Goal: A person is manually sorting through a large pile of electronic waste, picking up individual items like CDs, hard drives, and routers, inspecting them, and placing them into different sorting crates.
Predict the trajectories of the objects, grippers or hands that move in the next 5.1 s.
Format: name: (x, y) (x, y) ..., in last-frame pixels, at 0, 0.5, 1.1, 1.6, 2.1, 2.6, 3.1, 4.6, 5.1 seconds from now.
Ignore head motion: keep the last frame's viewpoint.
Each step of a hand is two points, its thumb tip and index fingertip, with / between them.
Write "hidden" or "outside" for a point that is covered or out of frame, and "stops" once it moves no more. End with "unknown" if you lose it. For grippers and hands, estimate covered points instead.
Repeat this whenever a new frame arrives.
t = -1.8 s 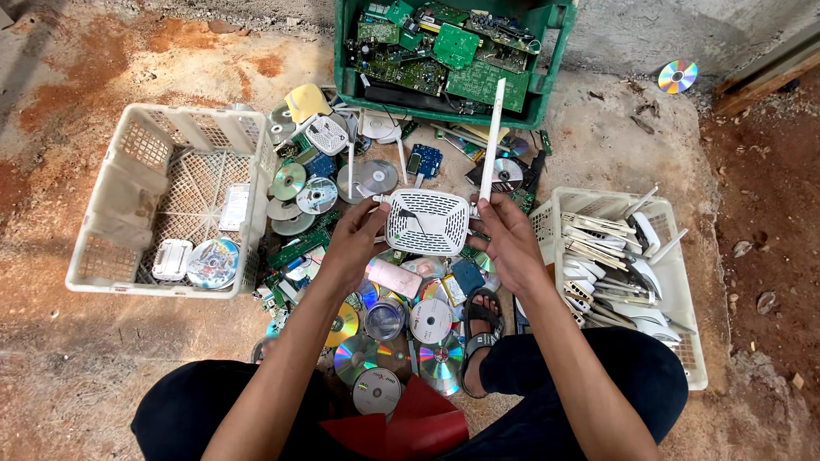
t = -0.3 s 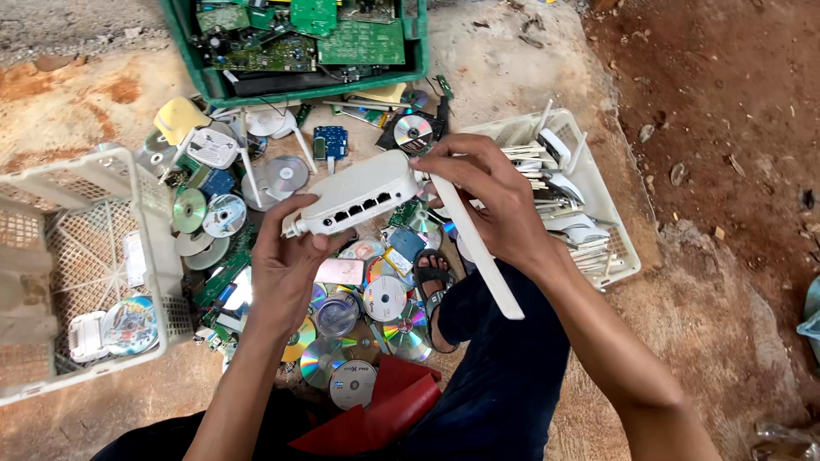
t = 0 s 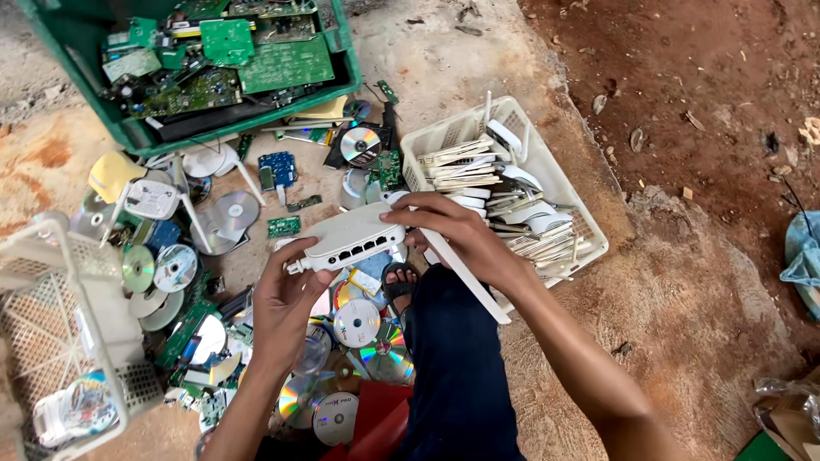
white router with one antenna: (352, 237) (459, 193) (458, 148) (450, 150) stops
open white router shell with two antennas: hidden hidden hidden hidden hidden hidden hidden (231, 308) (224, 288)
pink phone: (301, 303) (301, 303) (301, 303) (301, 303) (301, 303) (292, 312) (283, 313) (254, 350) (254, 350)
left hand: (324, 273)/(310, 242) (445, 209)/(436, 189) (437, 164)/(433, 152) (392, 204)/(380, 177) (309, 300)/(285, 282) (301, 316)/(296, 305) (292, 316)/(288, 307) (189, 292)/(240, 287) (171, 301)/(191, 278)
right hand: (415, 231)/(391, 218) (485, 205)/(480, 186) (487, 146)/(470, 126) (509, 163)/(496, 144) (377, 186)/(365, 180) (348, 262)/(346, 258) (361, 266)/(347, 265) (203, 333)/(193, 308) (302, 232)/(296, 250)

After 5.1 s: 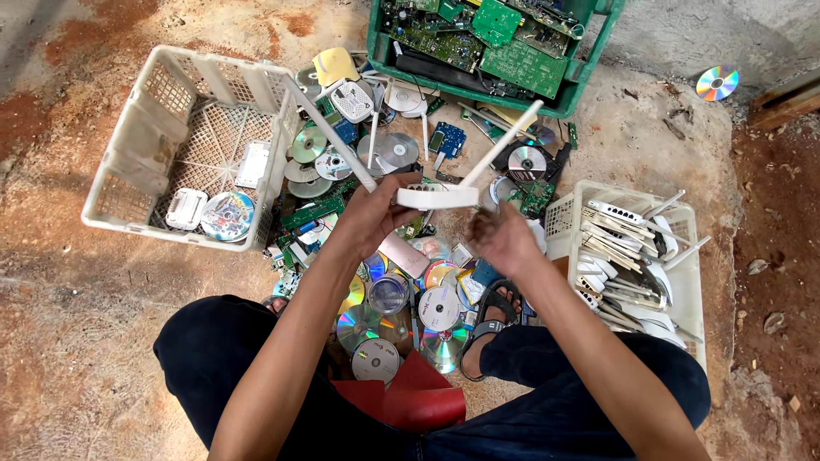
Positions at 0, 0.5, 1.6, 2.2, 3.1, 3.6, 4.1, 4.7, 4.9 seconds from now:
open white router shell with two antennas: (437, 197) (445, 251) (445, 226) (446, 230) (430, 199) (434, 208) (445, 201) (439, 208) (424, 206)
blue circuit board with black ports: (484, 223) (494, 193) (493, 163) (449, 219) (431, 200) (437, 210) (446, 201) (440, 209) (424, 207)
left hand: (404, 181)/(416, 174) (424, 224)/(451, 201) (418, 190)/(423, 194) (422, 192)/(434, 203) (411, 179)/(399, 186) (421, 188)/(410, 174) (386, 166)/(399, 154) (381, 168)/(400, 181) (373, 167)/(386, 170)
right hand: (506, 195)/(487, 205) (525, 162)/(466, 167) (521, 149)/(506, 138) (452, 203)/(459, 188) (494, 208)/(471, 170) (496, 174)/(482, 196) (478, 197)/(480, 186) (481, 202)/(486, 181) (471, 203)/(475, 181)

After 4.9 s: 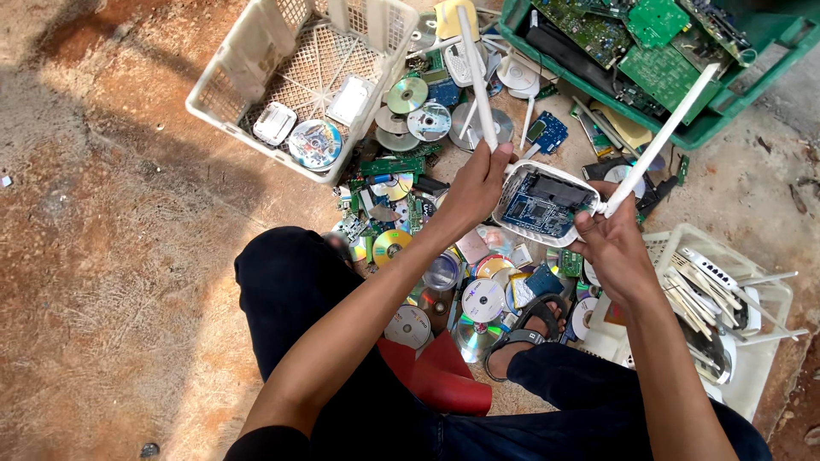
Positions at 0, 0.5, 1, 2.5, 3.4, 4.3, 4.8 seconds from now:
open white router shell with two antennas: (546, 204) (504, 196) (476, 174) (280, 97) (275, 133) stops
blue circuit board with black ports: (546, 205) (505, 197) (478, 175) (280, 97) (276, 133) stops
left hand: (509, 146)/(513, 152) (505, 161)/(483, 112) (480, 136)/(460, 80) unknown
right hand: (586, 215)/(596, 194) (545, 197)/(553, 170) (580, 166)/(554, 132) (322, 98)/(319, 97) (327, 86)/(324, 88) (552, 289)/(553, 290) (572, 280)/(602, 268)

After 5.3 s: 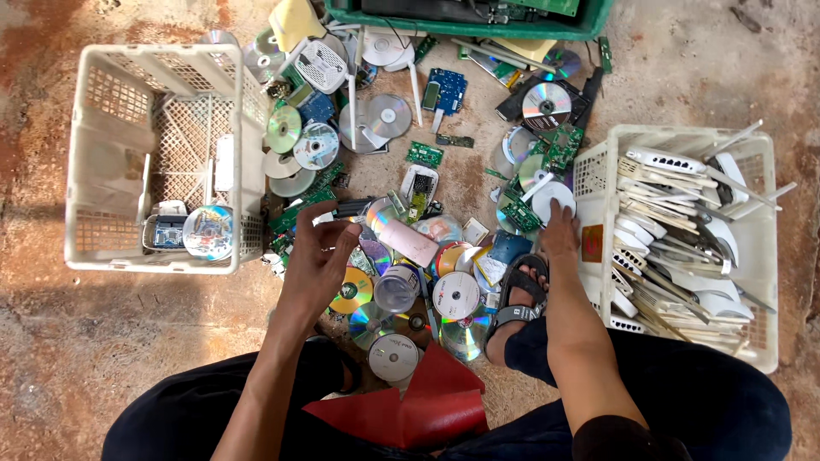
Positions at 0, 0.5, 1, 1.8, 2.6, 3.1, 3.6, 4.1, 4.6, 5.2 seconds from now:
white CD with printed text: (553, 202) (500, 206) (372, 209) (394, 222) (402, 227) (394, 257) (399, 234) (393, 235) (368, 235) (312, 208)
left hand: (358, 225)/(334, 205) (362, 228)/(339, 207) (336, 199)/(349, 191) (350, 221)/(350, 190) (356, 228)/(352, 197) (339, 222)/(340, 220) (350, 219)/(345, 206) (349, 217)/(348, 202) (329, 219)/(330, 202) (277, 227)/(263, 207)
right hand: (540, 227)/(555, 197) (501, 220)/(498, 213) (417, 217)/(411, 218) (453, 216)/(455, 205) (466, 209)/(468, 193) (470, 216)/(469, 214) (467, 210)/(477, 198) (455, 215)/(463, 201) (444, 197)/(454, 186) (396, 168)/(404, 154)

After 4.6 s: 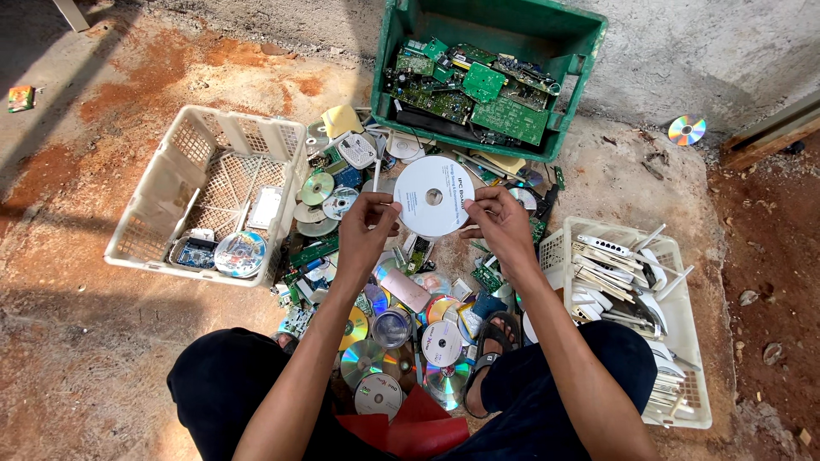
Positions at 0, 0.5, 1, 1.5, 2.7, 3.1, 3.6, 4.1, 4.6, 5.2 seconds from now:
white CD with printed text: (434, 197) (398, 182) (234, 242) (237, 257) stops
gold DVD with green sticker: (351, 328) (351, 328) (351, 328) (351, 328) (394, 271) (440, 213) (436, 195) (444, 190) (459, 193) (461, 182)
left hand: (396, 204)/(393, 199) (366, 200)/(355, 191) (373, 208)/(391, 190) unknown
right hand: (468, 202)/(473, 200) (441, 181)/(445, 176) (265, 227)/(268, 222) (262, 253)/(257, 235) (385, 242)/(394, 232) (468, 186)/(463, 183) (472, 207)/(470, 204) (477, 202)/(475, 200) (486, 196)/(489, 189) (483, 199)/(486, 189)

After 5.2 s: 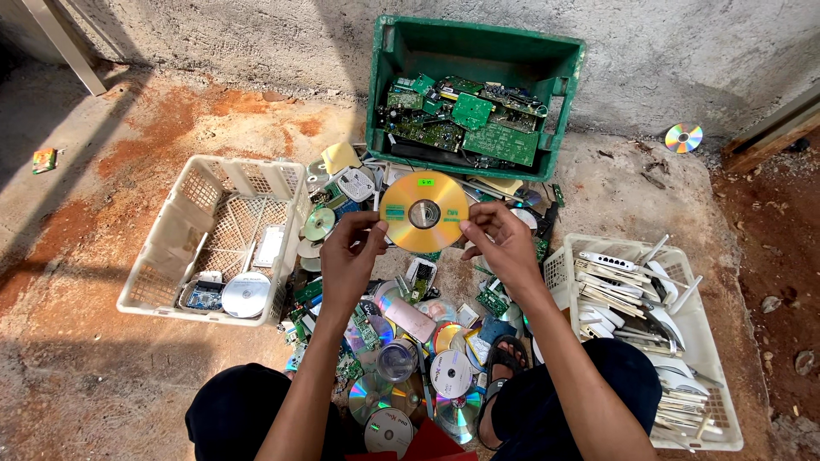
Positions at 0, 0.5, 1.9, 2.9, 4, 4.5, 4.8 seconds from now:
gold DVD with green sticker: (424, 213) (422, 220) (235, 295) (242, 297) stops
silver DVD with purple underside: hidden hidden hidden (389, 340) (416, 232) (436, 209) (434, 207)
right hand: (463, 224)/(466, 214) (463, 220)/(460, 216) (247, 282)/(252, 265) (381, 346)/(386, 325) (449, 227)/(454, 228) (474, 212)/(479, 211) (471, 217)/(476, 211)

